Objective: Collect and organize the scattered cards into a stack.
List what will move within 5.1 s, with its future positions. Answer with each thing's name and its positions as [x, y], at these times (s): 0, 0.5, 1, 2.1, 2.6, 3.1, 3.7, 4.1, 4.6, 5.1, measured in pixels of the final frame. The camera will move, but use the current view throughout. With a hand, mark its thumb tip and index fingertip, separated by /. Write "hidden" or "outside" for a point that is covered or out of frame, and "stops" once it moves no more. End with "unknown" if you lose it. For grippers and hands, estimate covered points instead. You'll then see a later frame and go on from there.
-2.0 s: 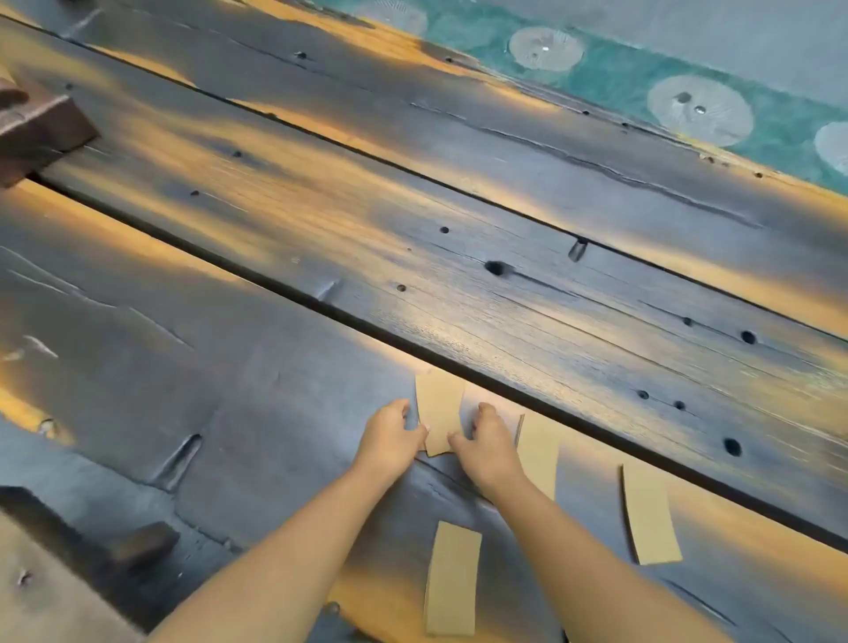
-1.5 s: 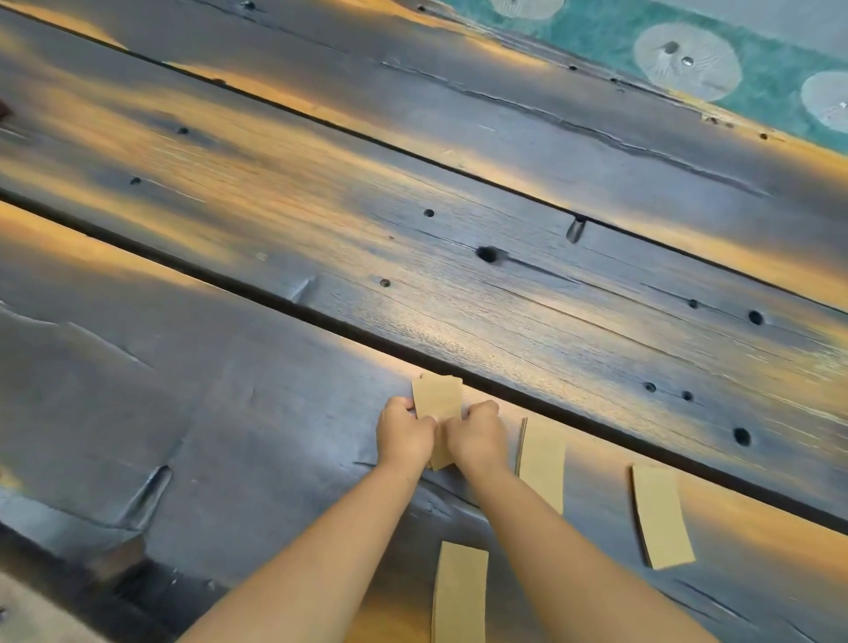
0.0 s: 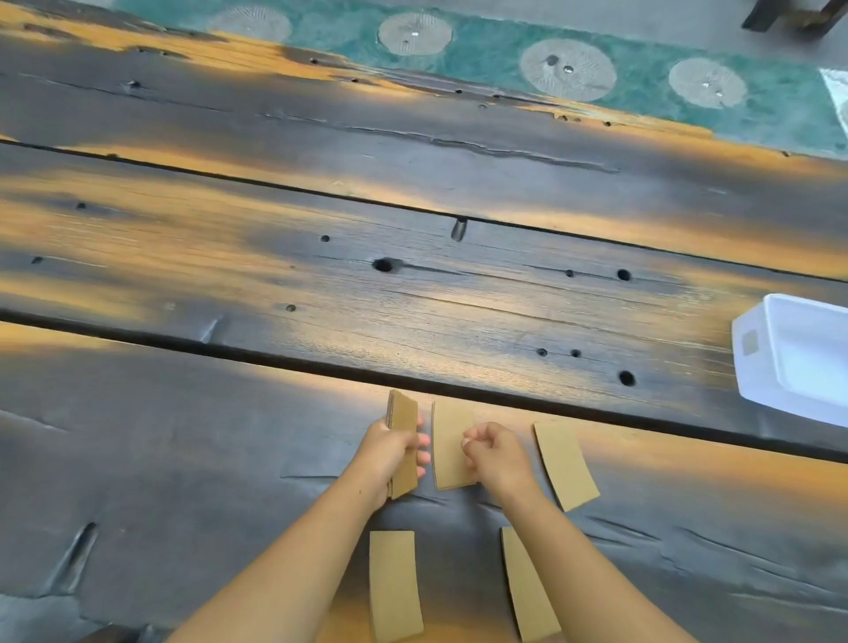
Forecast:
stack of brown cardboard cards: [401, 444] [415, 446] [410, 448] [525, 469] [529, 465] [535, 468] [518, 539] [411, 561] [348, 592] [341, 601]
left hand: [418, 441]/[424, 426] [425, 437]/[429, 422] [424, 436]/[426, 425] [551, 470]/[541, 455] [548, 462]/[536, 450] [555, 464]/[543, 451] [537, 493]/[522, 493] [435, 539]/[425, 533] [366, 582]/[366, 576] [350, 589]/[357, 586]
right hand: [466, 444]/[463, 442] [466, 443]/[470, 442] [478, 444]/[484, 446] [551, 474]/[545, 474] [587, 462]/[584, 448] [585, 464]/[594, 467] [528, 525]/[520, 525] [428, 545]/[429, 543] [403, 573]/[404, 569] [410, 585]/[411, 583]

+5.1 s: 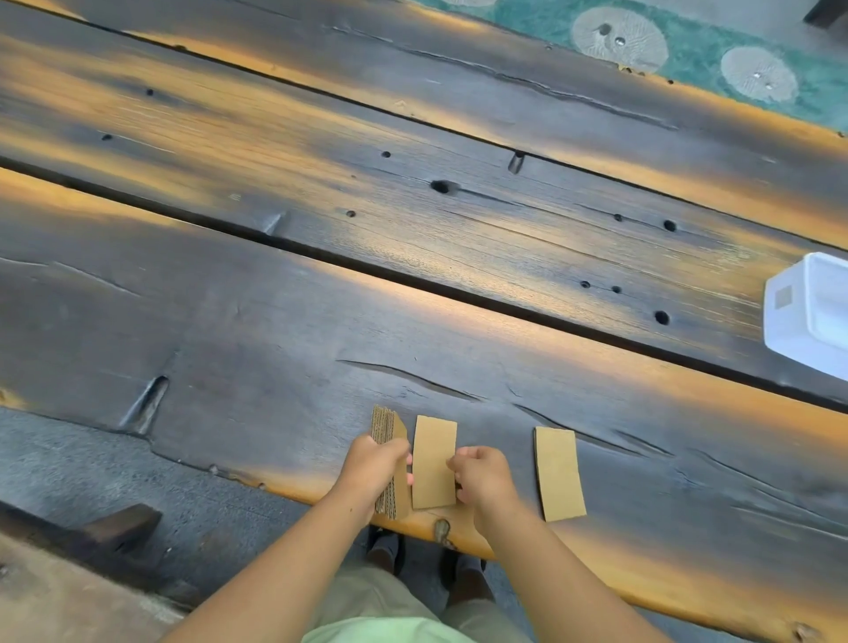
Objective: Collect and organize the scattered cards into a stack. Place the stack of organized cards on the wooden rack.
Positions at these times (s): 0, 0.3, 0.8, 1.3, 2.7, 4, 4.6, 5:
stack of brown cardboard cards: [391, 463] [389, 461] [417, 434] [540, 430] [522, 460] [567, 427] [506, 454] [576, 428]
brown cardboard card: [435, 461] [434, 460] [473, 430] hidden hidden hidden hidden hidden
left hand: [400, 454]/[405, 453] [400, 451]/[403, 450] [449, 404]/[441, 417] [584, 405]/[565, 403] [548, 435]/[530, 435] [615, 410]/[597, 413] [580, 438]/[577, 448] [546, 329]/[580, 402]
right hand: [450, 462]/[451, 461] [443, 457]/[444, 459] [485, 433]/[488, 434] [556, 423]/[548, 416] [575, 460]/[568, 457] [591, 422]/[608, 426] [537, 452]/[541, 362] [613, 446]/[611, 405]

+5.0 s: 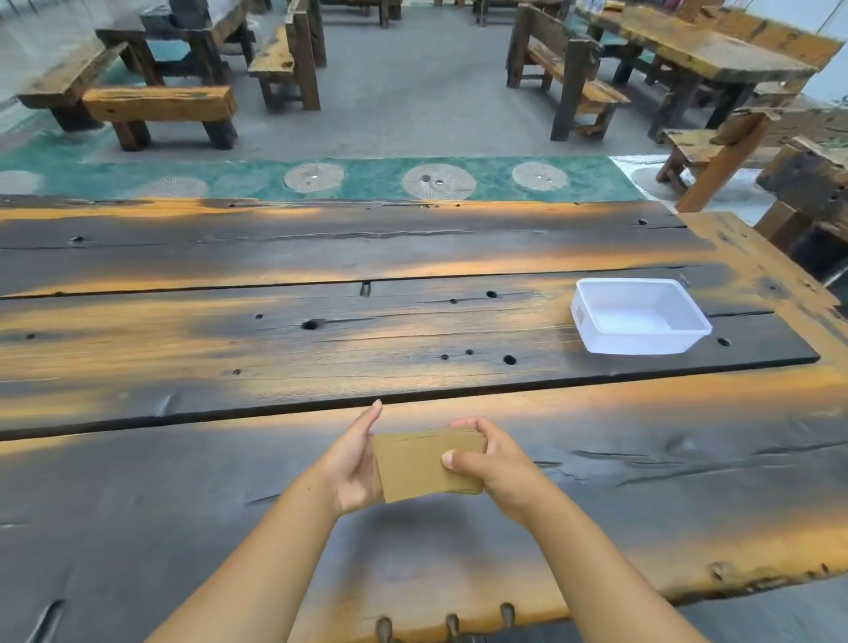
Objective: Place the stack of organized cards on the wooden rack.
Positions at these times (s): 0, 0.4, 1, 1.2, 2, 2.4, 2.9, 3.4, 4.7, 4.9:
stack of brown cardboard cards: [428, 464] [442, 445] [638, 444] [795, 480] outside hidden hidden hidden hidden hidden
left hand: [383, 399]/[430, 443] [408, 411]/[411, 427] [623, 376]/[607, 399] [813, 454]/[759, 421] outside unknown
right hand: [445, 463]/[446, 434] [447, 441]/[449, 426] [648, 449]/[650, 435] [818, 494]/[806, 473] outside unknown

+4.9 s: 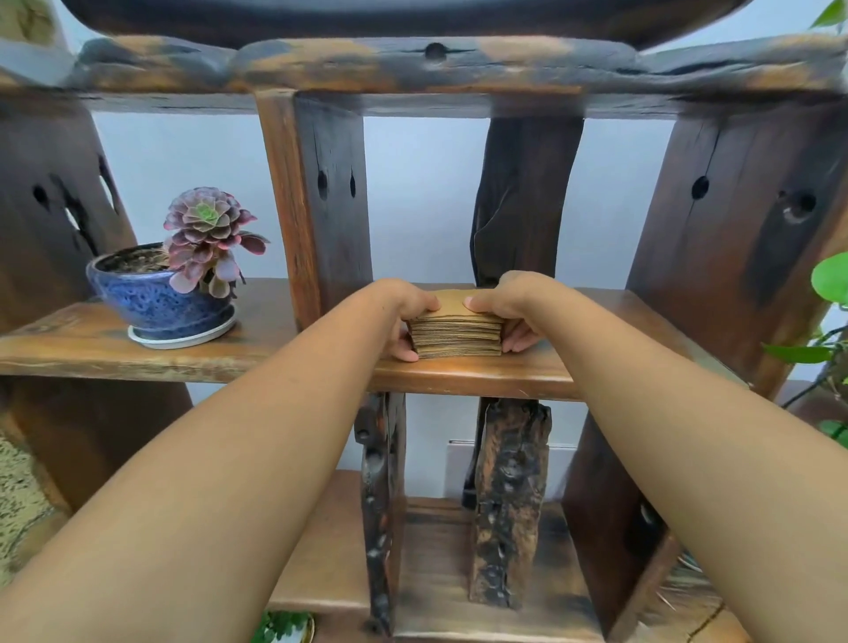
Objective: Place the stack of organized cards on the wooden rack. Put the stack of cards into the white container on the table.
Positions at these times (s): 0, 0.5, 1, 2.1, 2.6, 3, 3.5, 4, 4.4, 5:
stack of brown cardboard cards: [454, 321] [452, 320] [443, 318] outside hidden hidden hidden hidden hidden hidden
left hand: [439, 311]/[419, 322] [435, 312]/[420, 312] [418, 313]/[409, 299] unknown
right hand: [461, 297]/[493, 325] [461, 307]/[489, 309] [457, 314]/[462, 318] outside unknown

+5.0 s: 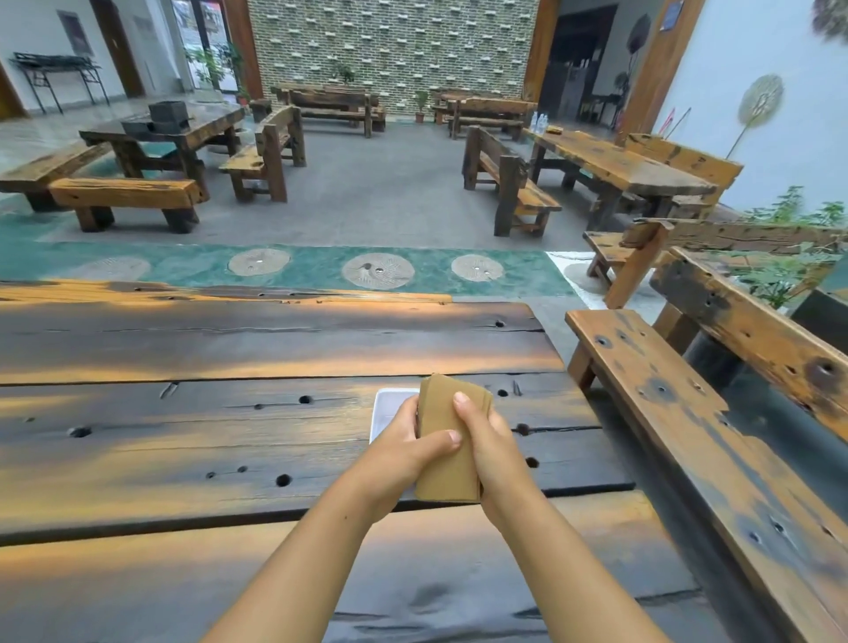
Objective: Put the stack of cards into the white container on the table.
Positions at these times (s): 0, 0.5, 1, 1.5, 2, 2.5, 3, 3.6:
stack of brown cardboard cards: [450, 439] [452, 447] [439, 452] [447, 432] [439, 436] [438, 405] [433, 407] [430, 414]
left hand: [462, 436]/[452, 404] [472, 432]/[455, 409] [465, 459]/[444, 378] [444, 431]/[402, 374] [432, 427]/[410, 414] [424, 404]/[418, 398] [421, 405]/[423, 406] [419, 412]/[421, 409]
right hand: [451, 399]/[438, 400] [455, 415]/[443, 408] [456, 440]/[460, 380] [469, 426]/[467, 399] [457, 434]/[454, 412] [450, 401]/[453, 389] [441, 403]/[444, 404] [437, 417]/[447, 415]

